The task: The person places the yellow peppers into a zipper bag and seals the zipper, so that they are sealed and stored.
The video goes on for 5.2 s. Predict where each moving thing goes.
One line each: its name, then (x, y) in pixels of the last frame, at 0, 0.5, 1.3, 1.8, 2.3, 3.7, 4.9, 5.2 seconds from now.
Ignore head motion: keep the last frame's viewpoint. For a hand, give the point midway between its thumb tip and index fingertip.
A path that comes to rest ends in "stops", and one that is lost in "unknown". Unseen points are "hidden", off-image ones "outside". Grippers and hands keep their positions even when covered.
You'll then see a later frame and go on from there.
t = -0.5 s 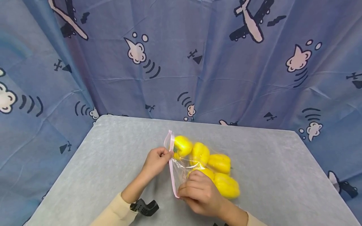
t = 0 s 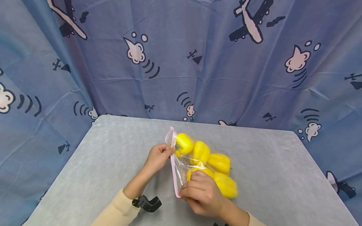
left hand: (178, 153) (177, 148) (176, 148) (175, 148) (174, 151) (176, 149) (180, 147) (180, 146)

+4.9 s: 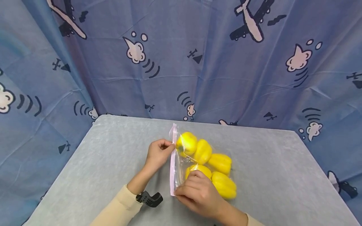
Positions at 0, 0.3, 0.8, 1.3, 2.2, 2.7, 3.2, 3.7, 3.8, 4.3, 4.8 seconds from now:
right hand: (180, 193) (181, 191) (183, 188) (182, 193) (183, 189) (183, 184) (183, 186) (181, 188) (181, 189) (184, 190) (183, 187)

